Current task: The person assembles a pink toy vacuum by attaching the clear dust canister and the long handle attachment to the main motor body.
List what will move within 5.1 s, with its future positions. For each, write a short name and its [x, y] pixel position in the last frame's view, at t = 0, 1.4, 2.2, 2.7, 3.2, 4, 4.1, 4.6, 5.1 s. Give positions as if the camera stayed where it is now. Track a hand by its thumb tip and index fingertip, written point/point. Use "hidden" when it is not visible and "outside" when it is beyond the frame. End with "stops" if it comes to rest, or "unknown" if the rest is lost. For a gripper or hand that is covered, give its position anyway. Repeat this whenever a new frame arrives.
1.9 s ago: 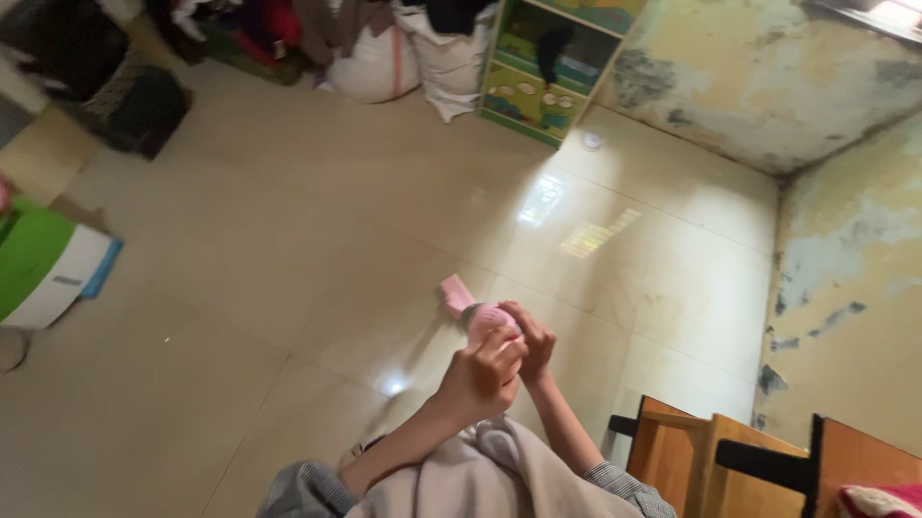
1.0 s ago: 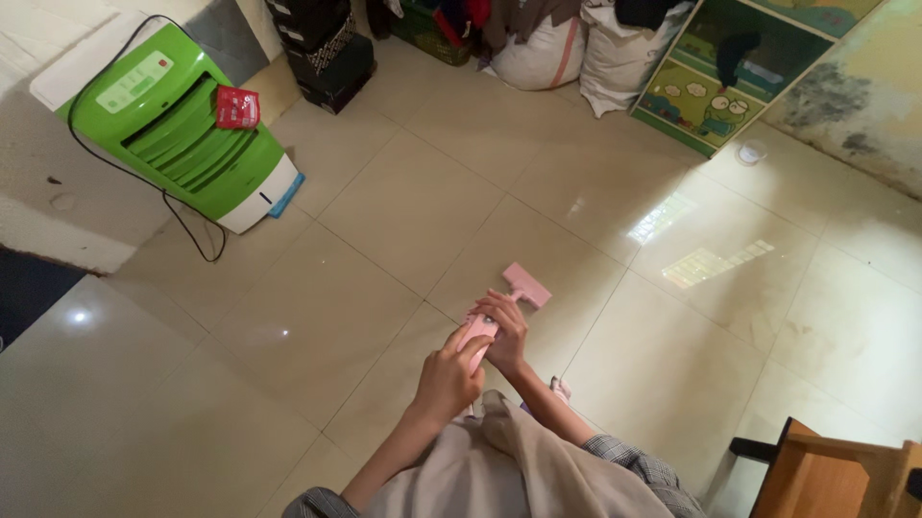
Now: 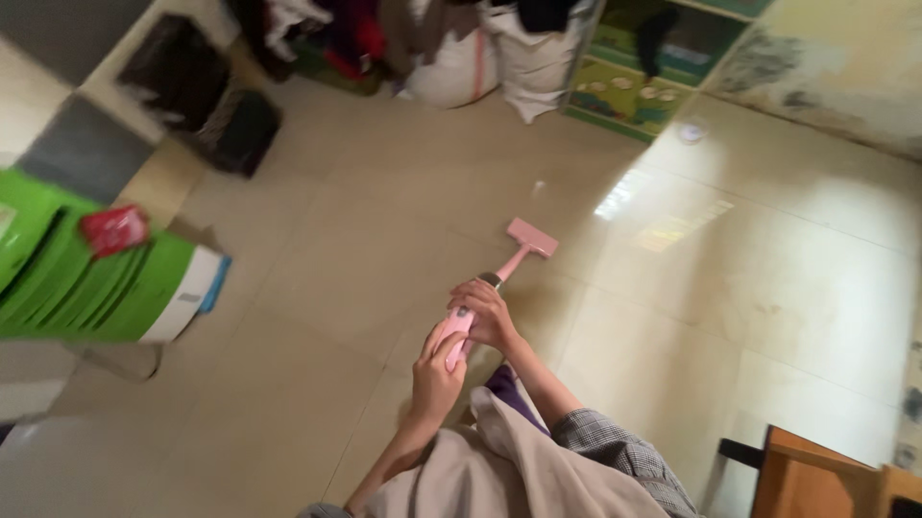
pink stick vacuum: [465, 312] [566, 117] [592, 87] [584, 131] [593, 249] outside outside [460, 363] [398, 216]
left hand: [458, 356]/[461, 334] [586, 67]/[593, 61] [603, 62]/[617, 47] [614, 155]/[628, 133] [605, 298]/[613, 260] outside outside [494, 413]/[478, 382] [423, 258]/[412, 226]
right hand: [450, 321]/[451, 304] [565, 102]/[569, 90] [578, 87]/[587, 70] [577, 154]/[582, 126] [577, 278]/[586, 228] outside outside [469, 379]/[442, 361] [407, 240]/[388, 219]

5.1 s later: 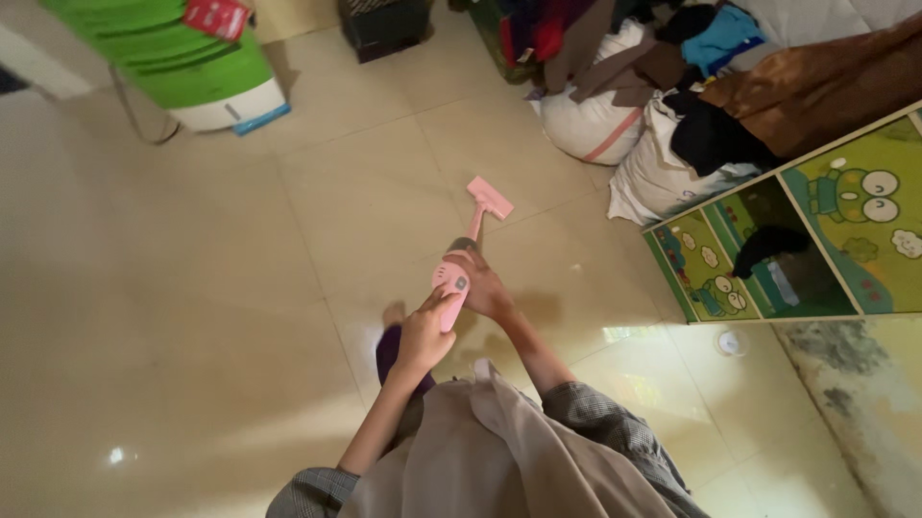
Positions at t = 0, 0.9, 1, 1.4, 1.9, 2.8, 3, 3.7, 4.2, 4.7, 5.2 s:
pink stick vacuum: [455, 269] outside outside outside outside [673, 71] [618, 122] [511, 206] [506, 298] [441, 386] outside
left hand: [444, 328]/[458, 294] outside outside outside outside [683, 33]/[693, 44] [629, 74]/[634, 88] [517, 146]/[515, 163] [515, 240]/[515, 261] [457, 318]/[451, 332] [361, 503]/outside
right hand: [449, 290]/[448, 260] [575, 5]/outside outside outside outside [663, 74]/[678, 94] [615, 125]/[620, 152] [514, 200]/[486, 239] [511, 292]/[471, 339] [452, 366]/[417, 405] [366, 473]/outside

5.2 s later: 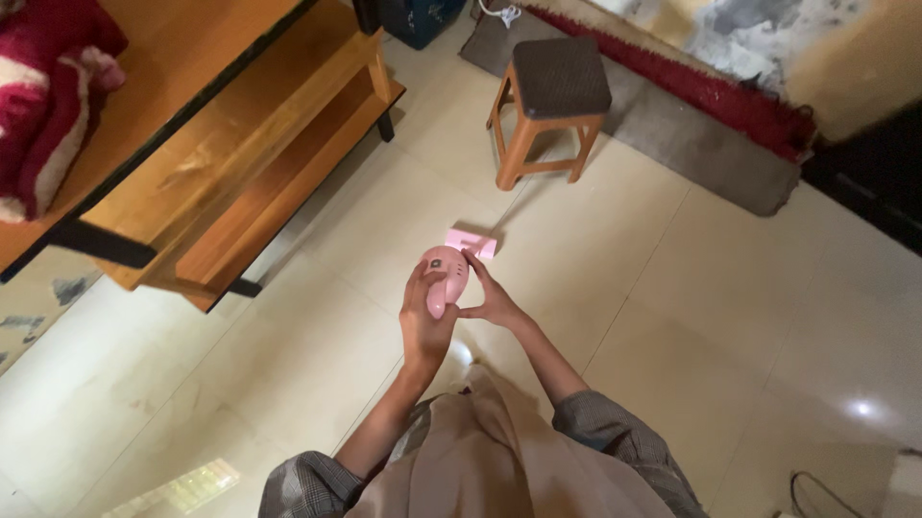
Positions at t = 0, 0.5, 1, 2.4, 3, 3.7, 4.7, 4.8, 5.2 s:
pink stick vacuum: [445, 269] [477, 152] [496, 102] [557, 76] [574, 216] [512, 200] [497, 238] [521, 256] [565, 333]
left hand: [447, 304]/[439, 273] [472, 163]/[484, 142] [489, 78]/[501, 62] [578, 23]/[572, 8] [634, 231]/[608, 218] [560, 214]/[544, 207] [533, 218]/[513, 221] [556, 226]/[542, 232] [572, 279]/[564, 306]
right hand: [457, 313]/[470, 250] [462, 190]/[481, 153] [475, 145]/[490, 98] [548, 133]/[516, 94] [576, 237]/[532, 215] [524, 212]/[480, 187] [510, 238]/[466, 262] [531, 253]/[493, 285] [557, 327]/[546, 360]

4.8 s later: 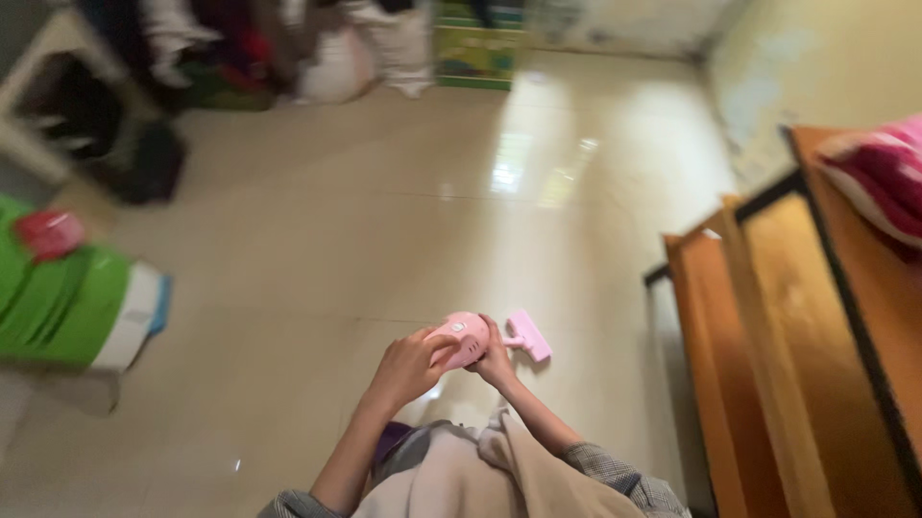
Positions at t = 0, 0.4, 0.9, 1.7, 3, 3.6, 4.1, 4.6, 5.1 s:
pink stick vacuum: [467, 335] [393, 291] [309, 197] [265, 26] outside outside outside outside outside
left hand: [445, 359]/[457, 345] [406, 332]/[404, 301] [314, 222]/[296, 199] [260, 35]/[248, 14] outside outside outside outside outside
right hand: [458, 365]/[480, 311] [403, 307]/[402, 270] [333, 218]/[327, 180] [288, 68]/[284, 26] outside outside outside outside outside

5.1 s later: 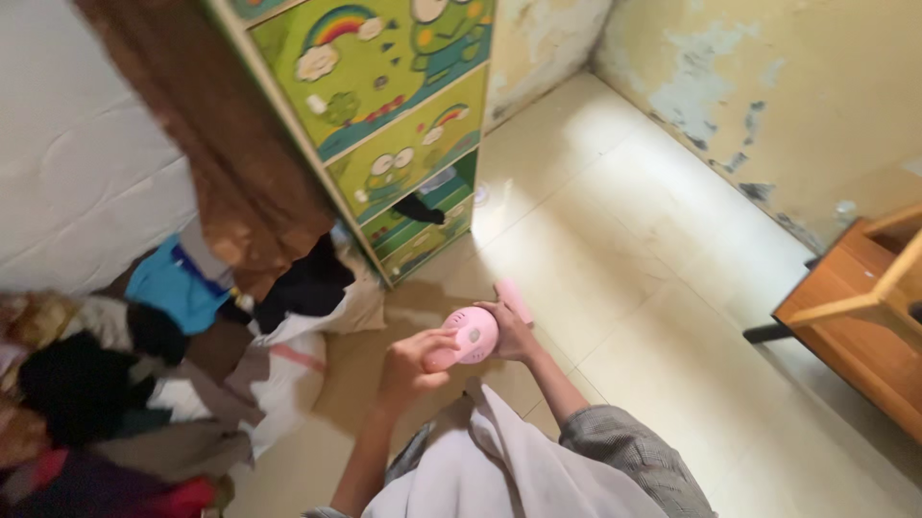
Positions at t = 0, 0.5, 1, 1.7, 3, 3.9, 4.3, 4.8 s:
pink stick vacuum: [474, 331] [537, 247] [594, 233] [710, 312] outside [904, 369] [898, 387] [844, 501]
left hand: [443, 367]/[452, 344] [491, 224]/[507, 213] [555, 182]/[571, 186] [661, 278]/[688, 295] [919, 358]/outside [917, 296]/outside [908, 316]/outside [858, 417]/[872, 450]
right hand: [477, 352]/[478, 304] [522, 283]/[552, 247] [571, 255]/[619, 248] [659, 102]/[696, 73] outside [882, 330]/[917, 355] [877, 348]/[908, 373] [844, 449]/[857, 478]

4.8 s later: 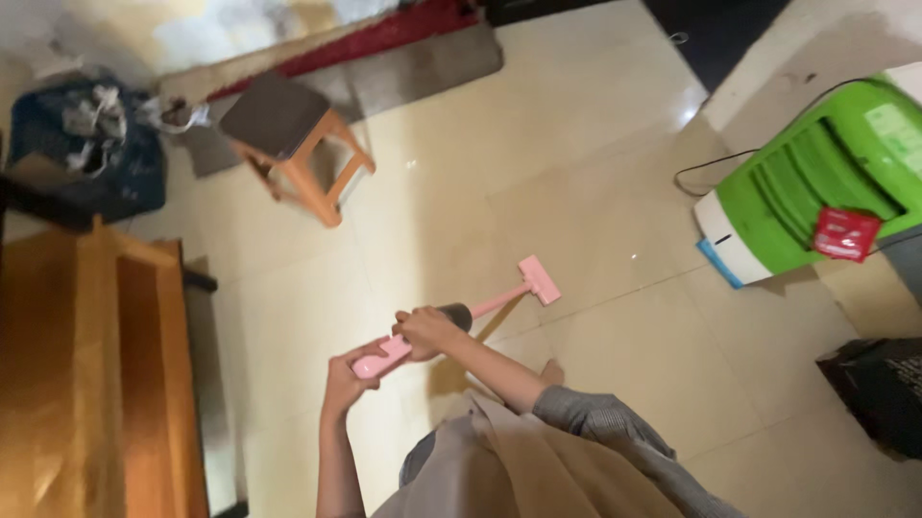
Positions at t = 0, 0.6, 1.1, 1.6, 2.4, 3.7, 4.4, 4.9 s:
pink stick vacuum: [428, 331] [615, 258] [736, 223] [785, 187] [772, 69] [816, 31] [695, 76] [659, 57]
left hand: [372, 386]/[383, 359] [612, 305]/[608, 278] [755, 281]/[745, 250] [782, 227]/[802, 198] [801, 98]/[799, 63] [871, 11]/outside [726, 59]/[715, 49] [667, 60]/[655, 50]
right hand: [398, 364]/[400, 339] [620, 294]/[640, 257] [716, 293]/[756, 246] [828, 193]/[837, 180] [841, 31]/[847, 29] outside [726, 28]/[720, 26] [672, 26]/[661, 18]

